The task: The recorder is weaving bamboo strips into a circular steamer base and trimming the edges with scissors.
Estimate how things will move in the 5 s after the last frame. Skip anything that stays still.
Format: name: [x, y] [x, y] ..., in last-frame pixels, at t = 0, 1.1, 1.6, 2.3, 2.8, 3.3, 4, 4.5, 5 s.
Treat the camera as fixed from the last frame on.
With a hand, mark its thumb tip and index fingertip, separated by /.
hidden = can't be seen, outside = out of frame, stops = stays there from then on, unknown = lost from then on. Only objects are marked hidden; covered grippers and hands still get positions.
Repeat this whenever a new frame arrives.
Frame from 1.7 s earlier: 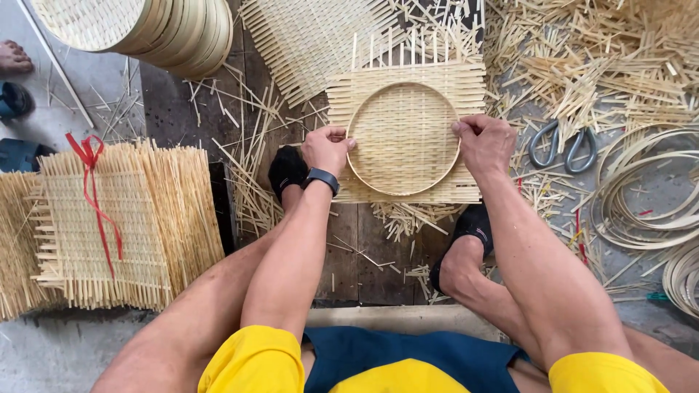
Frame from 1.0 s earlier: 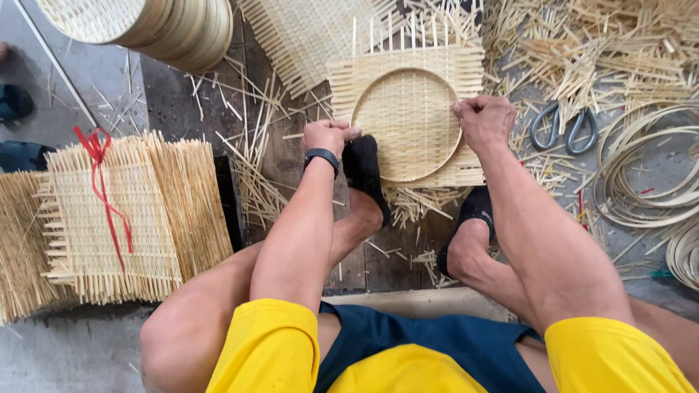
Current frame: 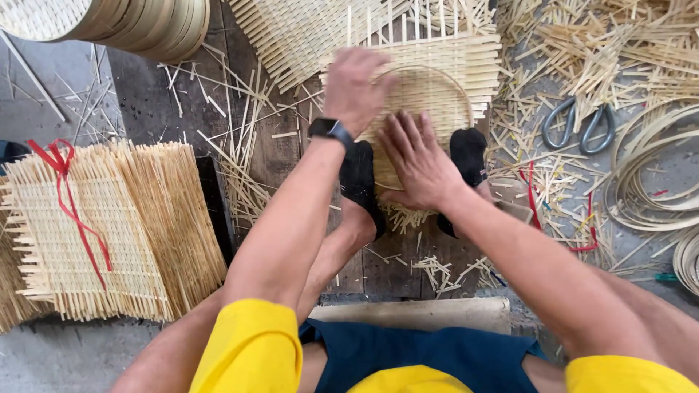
woven bamboo mat shaped into a round tray: [418, 118] [418, 119] [416, 121] [391, 149] [409, 129] [394, 116] [395, 91] [453, 80] [463, 78]
bamboo rim hoop: [418, 128] [418, 128] [416, 124] [396, 149] [409, 124] [397, 115] [395, 90] hidden hidden
round wooden mold with block base: hidden hidden hidden hidden hidden hidden hidden [430, 86] [448, 82]
large metal scissors: [581, 115] [581, 115] [581, 115] [581, 115] [581, 115] [581, 115] [581, 115] [581, 115] [581, 95]
left hand: [391, 82]/[386, 65] [403, 72]/[401, 63] [396, 73]/[398, 63] [383, 79]/[375, 99] [388, 50]/[364, 26] [353, 73]/[357, 71] [367, 77]/[345, 61] [440, 134]/[449, 136] [464, 104]/[434, 41]
right hand: [381, 191]/[386, 120] [387, 186]/[380, 146] [374, 186]/[369, 146] [400, 84]/[403, 88] unknown

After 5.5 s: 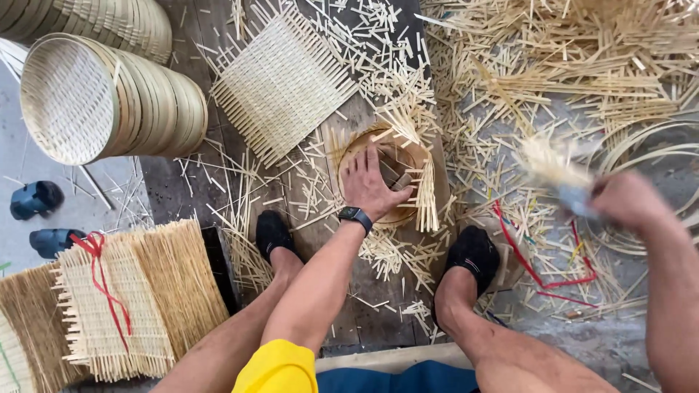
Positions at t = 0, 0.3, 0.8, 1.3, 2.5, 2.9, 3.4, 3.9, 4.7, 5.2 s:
woven bamboo mat shaped into a round tray: [388, 172] [386, 170] [399, 174] [394, 177] [393, 185] [390, 188] [388, 190] [388, 190] [387, 192] [381, 187]
round wooden mold with block base: [382, 175] [384, 174] [398, 178] [393, 182] [391, 189] [389, 190] [388, 193] [388, 193] [387, 193] [381, 187]
large metal scissors: [573, 191] [554, 188] [470, 191] [460, 165] [458, 159] [470, 164] [477, 171] [456, 173] [462, 169] [462, 161]
woven bamboo offcut strip: hidden hidden [396, 143] [404, 146] [422, 149] [429, 154] [437, 162] [423, 163] [420, 147] [386, 106]
left hand: [409, 191]/[368, 137] [412, 166]/[343, 158] [422, 170]/[379, 166] [421, 175]/[385, 155] [414, 197]/[358, 164] [409, 199]/[360, 169] [404, 208]/[363, 162] [406, 211]/[367, 162] [398, 222]/[384, 162] [408, 217]/[391, 159]
right hand: [562, 207]/[587, 204] [532, 194]/[559, 207] [468, 212]/[498, 204] [455, 175]/[492, 160] [460, 176]/[480, 142] [484, 172]/[498, 159] [494, 198]/[512, 168] [456, 191]/[490, 168] [478, 174]/[494, 178] [474, 177]/[494, 172]

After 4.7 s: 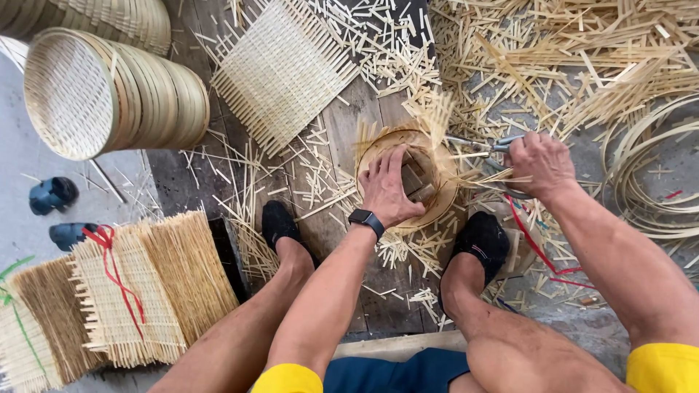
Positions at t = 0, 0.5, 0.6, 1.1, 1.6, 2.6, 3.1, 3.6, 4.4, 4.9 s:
woven bamboo mat shaped into a round tray: [407, 177] [401, 171] [404, 172] [406, 174] [403, 175] [410, 174] [405, 177] [404, 178] [421, 188] [417, 184]
round wooden mold with block base: [407, 178] [401, 171] [404, 174] [406, 175] [404, 176] [411, 176] [406, 178] [405, 179] [420, 190] [414, 188]
large metal scissors: [488, 150] [488, 140] [474, 144] [466, 143] [470, 144] [476, 153] [466, 143] [470, 147] [553, 139] [553, 139]
woven bamboo offcut strip: [439, 126] [402, 85] [403, 85] [431, 87] stops
left hand: [420, 207]/[403, 145] [430, 202]/[411, 142] [426, 201]/[420, 145] [404, 196]/[428, 152] [432, 191]/[407, 143] [427, 206]/[409, 143] [405, 210]/[425, 155] [390, 215]/[431, 164] [426, 134]/[419, 132] [365, 162]/[360, 175]
right hand: [506, 154]/[524, 157] [502, 157]/[523, 151] [481, 163]/[516, 140] [475, 157]/[506, 133] [481, 161]/[507, 132] [495, 155]/[512, 144] [475, 164]/[504, 135] [489, 163]/[505, 149] [457, 175]/[462, 173] [459, 189]/[463, 189]

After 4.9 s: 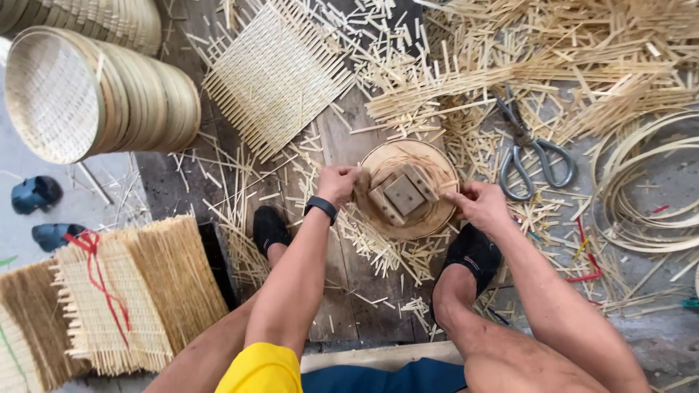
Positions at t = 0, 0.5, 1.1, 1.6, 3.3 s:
woven bamboo mat shaped into a round tray: [406, 189] [408, 192] [402, 189] [420, 197] [368, 164]
bamboo rim hoop: [406, 189] [408, 192] [402, 189] [422, 198] [368, 164]
round wooden mold with block base: [404, 192] [410, 184] [405, 183] [430, 189] [450, 259]
left hand: [357, 165]/[350, 177] [360, 170]/[363, 176] [380, 216]/[384, 211] [389, 197]/[383, 173] [329, 188]/[333, 185]
right hand: [448, 195]/[451, 195] [459, 192]/[452, 186] [442, 203]/[439, 205] [426, 198]/[453, 161] [459, 255]/[452, 227]

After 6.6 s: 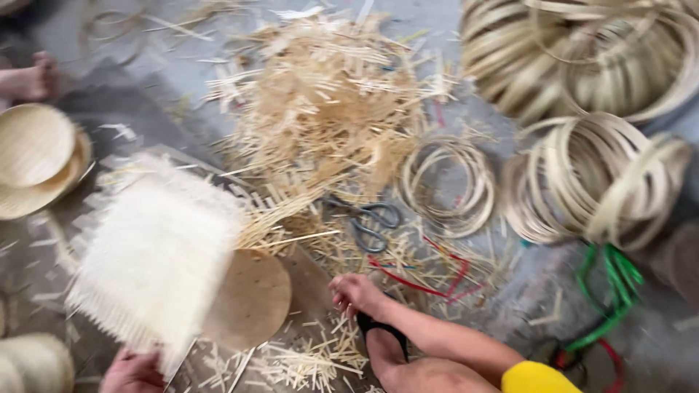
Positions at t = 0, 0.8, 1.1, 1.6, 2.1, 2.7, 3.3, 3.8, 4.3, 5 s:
square woven bamboo mat: [158, 260] [242, 310] [255, 317] [257, 321] [250, 317] [245, 317] [233, 320] [237, 306] stops
thin bamboo hoop: hidden hidden hidden hidden hidden hidden hidden hidden [449, 168] [420, 149]
left hand: [163, 376]/[161, 359] [219, 344]/[219, 338] [234, 349]/[236, 351] [241, 352]/[240, 350] [285, 346]/[285, 364] [290, 354]/[291, 357] [290, 346]/[295, 347] [340, 348]/[340, 348] [343, 342]/[345, 342] [313, 309]/[316, 300]
right hand: [337, 282]/[332, 290] [286, 289]/[290, 270] [306, 291]/[307, 279] [309, 291]/[312, 283] [306, 287]/[311, 279] [341, 253]/[349, 237] [446, 248]/[461, 220] [428, 261]/[434, 218] [443, 193]/[445, 191] [431, 177]/[423, 179]

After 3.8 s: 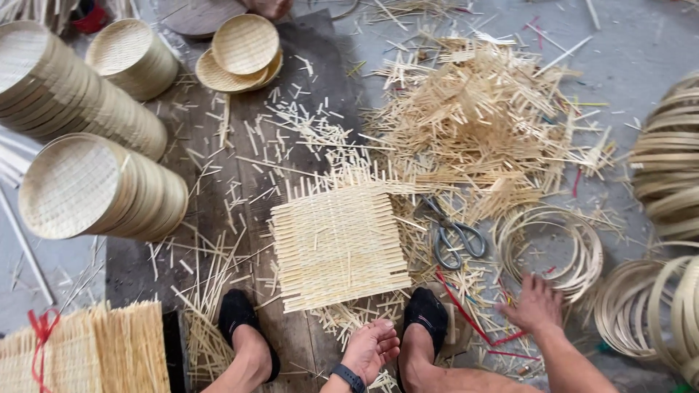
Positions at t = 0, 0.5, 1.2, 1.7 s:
thin bamboo hoop: hidden [576, 232] [578, 198] [466, 243]
left hand: [388, 324]/[386, 324] [396, 321]/[396, 322] [393, 278]/[395, 273] [384, 193]/[399, 205]
right hand: [499, 303]/[528, 269] [556, 251]/[558, 250] [573, 229]/[563, 227] [610, 252]/[561, 249]

